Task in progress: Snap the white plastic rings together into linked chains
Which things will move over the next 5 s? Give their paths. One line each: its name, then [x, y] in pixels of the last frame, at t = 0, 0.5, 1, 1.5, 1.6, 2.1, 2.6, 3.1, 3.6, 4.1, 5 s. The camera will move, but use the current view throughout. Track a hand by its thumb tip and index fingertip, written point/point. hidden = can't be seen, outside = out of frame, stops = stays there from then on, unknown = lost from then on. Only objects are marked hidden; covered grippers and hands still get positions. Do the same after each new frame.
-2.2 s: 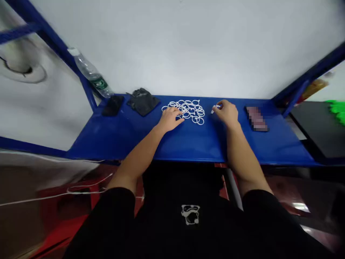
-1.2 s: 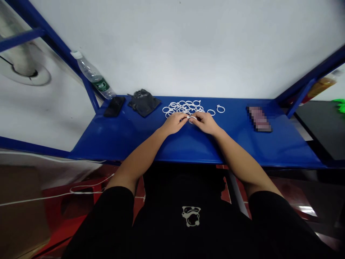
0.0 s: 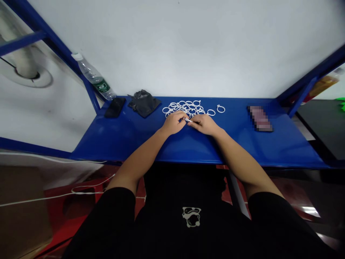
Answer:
white plastic ring: [188, 121] [221, 108] [221, 111] stops
white plastic ring: [196, 119] [196, 119] [193, 119] [188, 120] [187, 121] [189, 121] [192, 122] [215, 109] [218, 112] stops
white plastic ring: hidden hidden hidden hidden hidden hidden hidden [201, 114] [198, 115] [195, 114] [190, 117]
left hand: [183, 119]/[188, 119] [183, 117]/[185, 116] [185, 117]/[185, 117] [184, 117]/[188, 110] [183, 119]/[188, 115] [187, 121]/[188, 121] [190, 123]/[191, 123] [186, 120]/[185, 118] [185, 121]/[186, 118] [184, 119]/[184, 114] [186, 118]/[188, 117]
right hand: [187, 123]/[191, 126] [221, 111]/[219, 107] [197, 123]/[193, 121] [189, 122]/[188, 125] [188, 124]/[187, 126] [191, 121]/[188, 122] [195, 122]/[192, 125] [213, 109]/[208, 105] [198, 120]/[195, 120] [195, 114]/[194, 114] [191, 116]/[193, 117]

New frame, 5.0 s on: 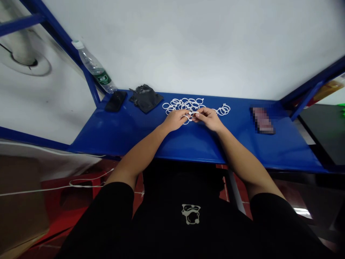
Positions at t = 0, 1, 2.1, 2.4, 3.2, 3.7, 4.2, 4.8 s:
white plastic ring: [192, 115] [191, 120] [213, 111] [215, 112] [215, 112] [215, 112] hidden hidden
white plastic ring: [185, 121] [185, 121] [184, 119] [186, 118] [192, 118] [195, 118] [213, 110] hidden
left hand: [188, 116]/[190, 116] [187, 119]/[190, 120] [183, 116]/[189, 115] [185, 115]/[190, 117] [189, 118]/[184, 124] [191, 120]/[186, 126] [188, 117]/[189, 117] [188, 118]/[189, 117]
right hand: [194, 114]/[195, 115] [191, 120]/[191, 122] [210, 110]/[211, 109] [190, 120]/[190, 117] [194, 118]/[193, 119] [199, 118]/[195, 121] [212, 109]/[210, 106] [208, 112]/[204, 107]

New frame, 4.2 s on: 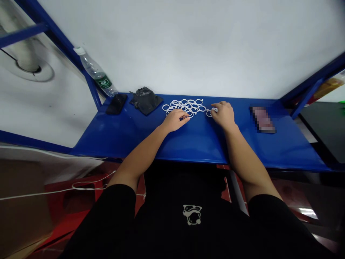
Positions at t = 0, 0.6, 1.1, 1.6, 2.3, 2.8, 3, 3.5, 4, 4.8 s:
white plastic ring: [190, 114] [190, 114] [189, 114] [192, 125] [198, 116] [213, 110] [213, 111] hidden hidden hidden
white plastic ring: hidden hidden hidden hidden [172, 121] [172, 121] [172, 119] [187, 121] [190, 120] [199, 121]
left hand: [188, 118]/[189, 118] [188, 119]/[189, 118] [190, 120]/[191, 116] [189, 122]/[186, 124] [179, 110]/[179, 109] [172, 115]/[175, 113] [173, 118]/[174, 118] [186, 116]/[186, 118] [189, 118]/[189, 119] [182, 114]/[182, 115]
right hand: [211, 109]/[209, 106] [208, 112]/[203, 108] [197, 116]/[191, 112] [192, 123]/[191, 120] [202, 114]/[199, 116] [215, 107]/[210, 101] [215, 107]/[211, 104] [190, 117]/[186, 116] [192, 119]/[190, 120] [200, 118]/[197, 120]

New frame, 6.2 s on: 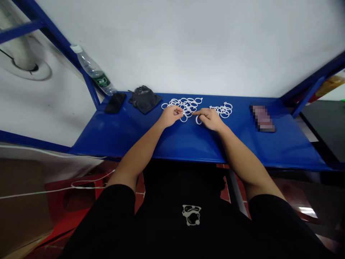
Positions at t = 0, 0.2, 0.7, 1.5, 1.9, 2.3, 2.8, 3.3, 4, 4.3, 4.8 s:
white plastic ring: [199, 119] [202, 119] [207, 112] stops
white plastic ring: hidden hidden hidden [194, 117] [196, 111] [198, 108] [208, 103] [213, 106] [212, 106] [212, 106] hidden
white plastic ring: hidden hidden hidden [189, 114] [189, 114] [189, 114] [189, 114] [189, 114] [191, 118] [197, 114] [199, 114]
left hand: [182, 115]/[182, 112] [179, 116]/[183, 114] [180, 111]/[186, 103] [183, 114]/[183, 110] [181, 116]/[182, 112] [181, 114]/[184, 114] [177, 111]/[182, 109] [181, 113]/[185, 112] [181, 112]/[186, 111] [180, 112]/[186, 111] [184, 117]/[190, 119]
right hand: [200, 116]/[190, 116] [200, 115]/[192, 114] [209, 107]/[207, 100] [195, 115]/[192, 112] [200, 111]/[198, 111] [203, 109]/[196, 108] [212, 106]/[205, 104] [213, 107]/[208, 105] [191, 121]/[184, 119] [198, 111]/[192, 105] [207, 104]/[204, 100]

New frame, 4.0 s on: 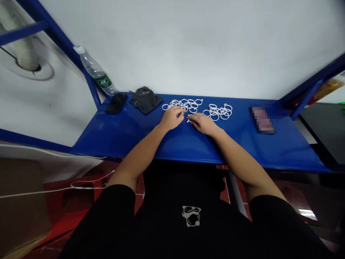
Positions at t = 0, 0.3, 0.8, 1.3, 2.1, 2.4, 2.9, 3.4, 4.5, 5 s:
white plastic ring: [191, 119] [197, 115] [200, 115] [200, 115] [200, 115] [200, 115] [199, 116] hidden hidden hidden
white plastic ring: hidden hidden [188, 118] [197, 123] stops
left hand: [181, 113]/[187, 112] [181, 113]/[187, 112] [184, 118]/[191, 120] [193, 125]/[200, 125] [176, 112]/[176, 108] [175, 113]/[176, 108] [176, 113]/[181, 108] [177, 110]/[178, 105] [177, 110]/[182, 108] [179, 110]/[182, 110]
right hand: [191, 122]/[184, 120] [199, 112]/[192, 106] [208, 105]/[204, 101] [208, 106]/[204, 104] [217, 106]/[211, 103] [216, 108]/[210, 104] [199, 118]/[194, 117] [202, 113]/[198, 112] [204, 113]/[196, 112] [203, 114]/[194, 110]

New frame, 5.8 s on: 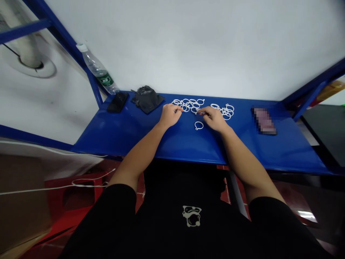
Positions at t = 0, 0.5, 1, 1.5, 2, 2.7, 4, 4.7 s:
white plastic ring: [195, 110] [195, 110] [196, 112] [197, 114] [202, 108] [208, 105] hidden hidden
left hand: [177, 111]/[183, 112] [176, 111]/[184, 111] [193, 124]/[199, 118] [182, 114]/[184, 112] [179, 114]/[181, 114] [182, 113]/[183, 112] [186, 122]/[192, 122] [190, 125]/[196, 128]
right hand: [203, 116]/[195, 114] [198, 122]/[193, 119] [201, 114]/[197, 109] [199, 117]/[194, 113] [204, 110]/[198, 108] [211, 111]/[202, 111] [198, 116]/[192, 113] [200, 113]/[195, 111]

